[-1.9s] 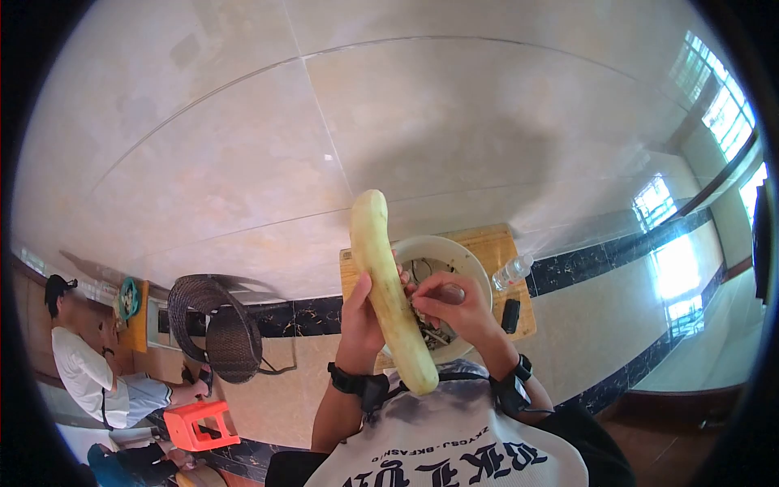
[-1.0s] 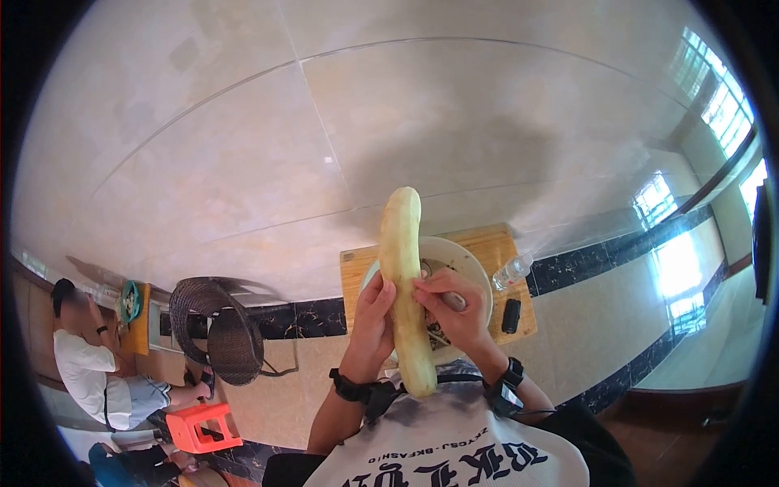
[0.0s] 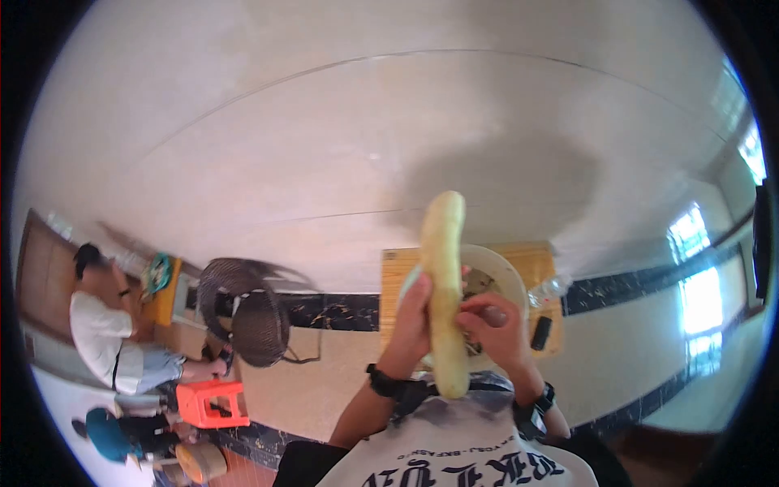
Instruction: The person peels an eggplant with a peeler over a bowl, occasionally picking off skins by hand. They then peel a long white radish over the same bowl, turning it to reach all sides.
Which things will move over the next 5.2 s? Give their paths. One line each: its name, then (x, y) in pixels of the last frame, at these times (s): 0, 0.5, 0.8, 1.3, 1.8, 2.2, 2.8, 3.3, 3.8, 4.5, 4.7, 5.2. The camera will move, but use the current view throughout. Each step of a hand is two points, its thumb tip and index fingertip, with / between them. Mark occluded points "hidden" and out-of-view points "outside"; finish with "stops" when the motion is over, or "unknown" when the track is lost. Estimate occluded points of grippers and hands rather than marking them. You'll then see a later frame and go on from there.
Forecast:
long pale peeled eggplant: (444, 295) (439, 293) (446, 297) (452, 293) (451, 290) (453, 296) (466, 300) (460, 298) (458, 310) (456, 301) stops
white and green peeler: (487, 315) (490, 314) (501, 300) (486, 315) (502, 303) (493, 310) (496, 311) (514, 297) (493, 305) (493, 324) (486, 326) (499, 320)
left hand: (421, 273)/(450, 262) (421, 273)/(442, 260) (433, 282)/(449, 274) (442, 285)/(449, 265) (432, 276)/(458, 267) (433, 280)/(461, 270) (459, 299)/(453, 266) (458, 305)/(455, 275) (454, 301)/(457, 279) (450, 297)/(450, 272) (448, 298)/(450, 275) (450, 298)/(448, 279)
right hand: (460, 315)/(462, 308) (463, 308)/(465, 310) (475, 292)/(474, 293) (462, 304)/(469, 296) (477, 297)/(479, 293) (472, 299)/(474, 296) (473, 300)/(476, 292) (485, 296)/(486, 288) (471, 296)/(474, 290) (468, 323)/(469, 317) (465, 322)/(466, 316) (473, 319)/(473, 313)

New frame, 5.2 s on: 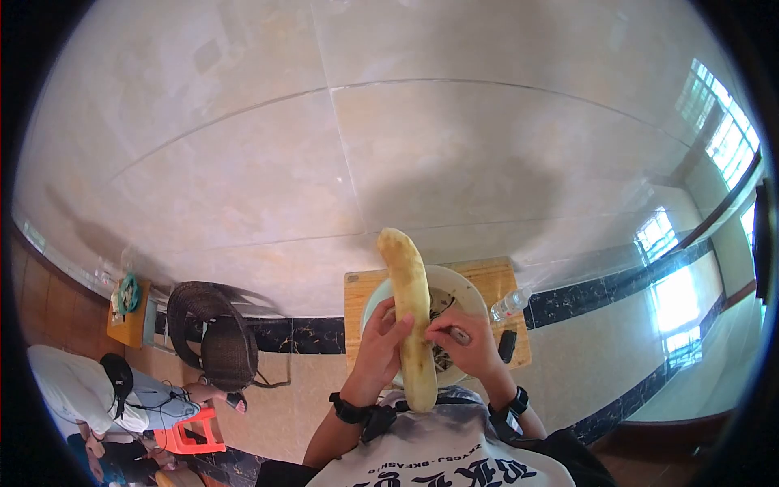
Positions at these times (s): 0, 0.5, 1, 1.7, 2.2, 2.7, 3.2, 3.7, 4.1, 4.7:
long pale peeled eggplant: (414, 319) (411, 325) (402, 323) (390, 325) (373, 328) (335, 322) (339, 329) (353, 332) (357, 327) (355, 322)
white and green peeler: (456, 335) (446, 344) (460, 319) (446, 320) (454, 316) (472, 315) (465, 319) (479, 318) stops
left hand: (408, 316)/(406, 298) (400, 314)/(404, 300) (399, 316)/(399, 298) (404, 342)/(384, 315) (385, 342)/(366, 315) (341, 327)/(333, 309) (329, 332)/(331, 309) (343, 332)/(345, 310) (341, 327)/(352, 304) (340, 324)/(362, 305)
right hand: (431, 335)/(431, 330) (420, 343)/(422, 337) (436, 321)/(436, 319) (440, 322)/(442, 321) (443, 316)/(443, 314) (465, 316)/(462, 302) (463, 317)/(464, 309) (482, 311)/(478, 305) (485, 308)/(479, 305) (494, 303)/(483, 302)

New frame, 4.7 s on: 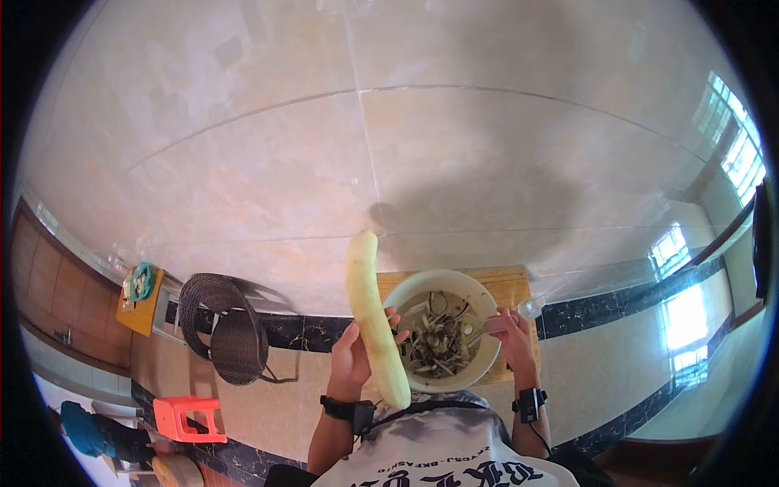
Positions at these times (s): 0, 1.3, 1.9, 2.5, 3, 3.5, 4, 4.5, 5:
long pale peeled eggplant: (372, 321) (393, 332) (406, 332) (408, 338) (420, 334) (398, 334) (380, 337) (370, 336) (384, 334)
white and green peeler: (495, 324) (483, 323) (468, 326) (461, 322) (465, 329) (442, 322) (421, 322) (414, 322) (428, 322)
left hand: (358, 323)/(380, 305) (385, 333)/(400, 317) (412, 340)/(416, 315) (419, 360)/(429, 324) (432, 364)/(444, 312) (412, 362)/(419, 318) (394, 362)/(398, 321) (385, 362)/(387, 321) (398, 361)/(402, 318)
right hand: (509, 311)/(497, 309) (467, 320)/(467, 320) (452, 324)/(449, 325) (485, 304)/(460, 299) (500, 311)/(477, 281) (492, 296)/(471, 284) (463, 345)/(466, 345) (462, 343)/(460, 343) (457, 354)/(459, 352)

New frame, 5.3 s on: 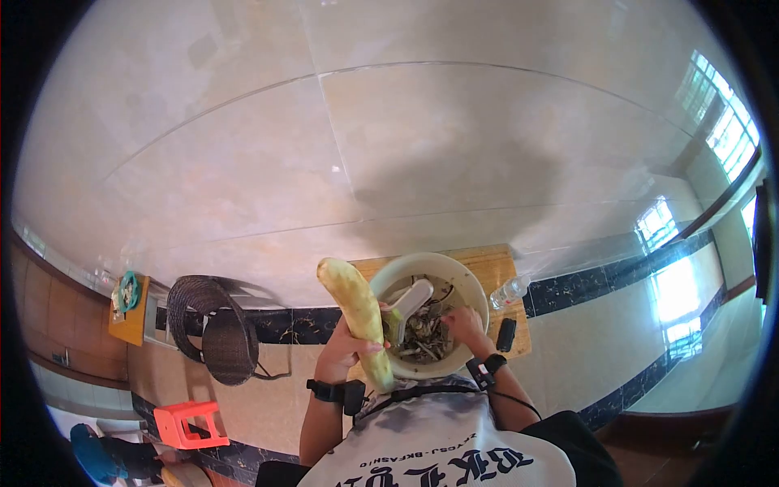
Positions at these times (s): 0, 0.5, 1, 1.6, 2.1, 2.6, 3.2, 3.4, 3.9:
long pale peeled eggplant: (364, 321) (385, 320) (375, 325) (377, 334) (389, 331) (400, 327) (409, 340) (405, 334) (405, 340)
white and green peeler: (407, 306) (421, 315) (433, 316) (460, 310) (469, 304) (453, 315) (489, 272) (468, 299) (486, 281)
left hand: (381, 347)/(379, 303) (394, 342)/(398, 313) (389, 336)/(386, 321) (388, 328)/(386, 329) (403, 335)/(401, 325) (417, 337)/(408, 315) (422, 356)/(413, 329) (420, 346)/(411, 326) (418, 356)/(411, 333)
right hand: (448, 318)/(450, 319) (434, 310)/(424, 298) (450, 306)/(444, 297) (459, 305)/(465, 299) (469, 273)/(465, 266) (467, 272)/(455, 270) (528, 229)/(526, 227) (500, 253)/(496, 244) (513, 245)/(509, 238)

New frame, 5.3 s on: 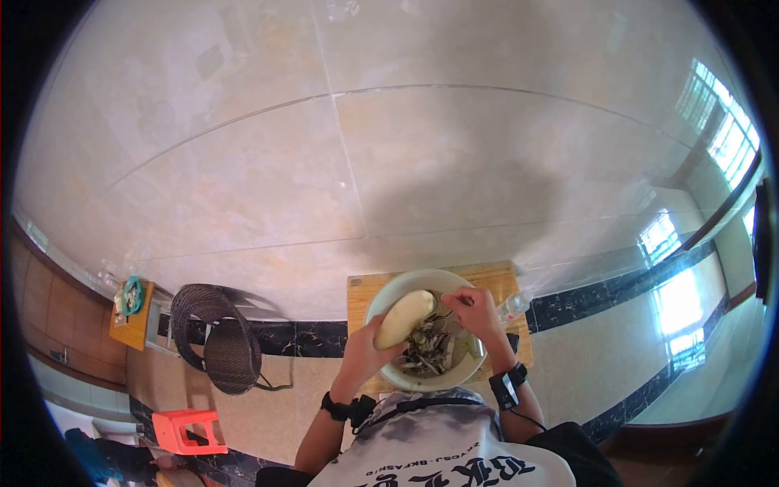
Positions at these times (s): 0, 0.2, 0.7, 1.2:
long pale peeled eggplant: (399, 324) (373, 324) (359, 316) (357, 311)
white and green peeler: (448, 308) (442, 314) (444, 321) (444, 332)
left hand: (404, 346)/(386, 316) (386, 320)/(377, 304) (325, 298)/(344, 285) (321, 295)/(338, 290)
right hand: (447, 303)/(450, 304) (443, 305)/(448, 307) (436, 318)/(440, 316) (426, 340)/(430, 323)

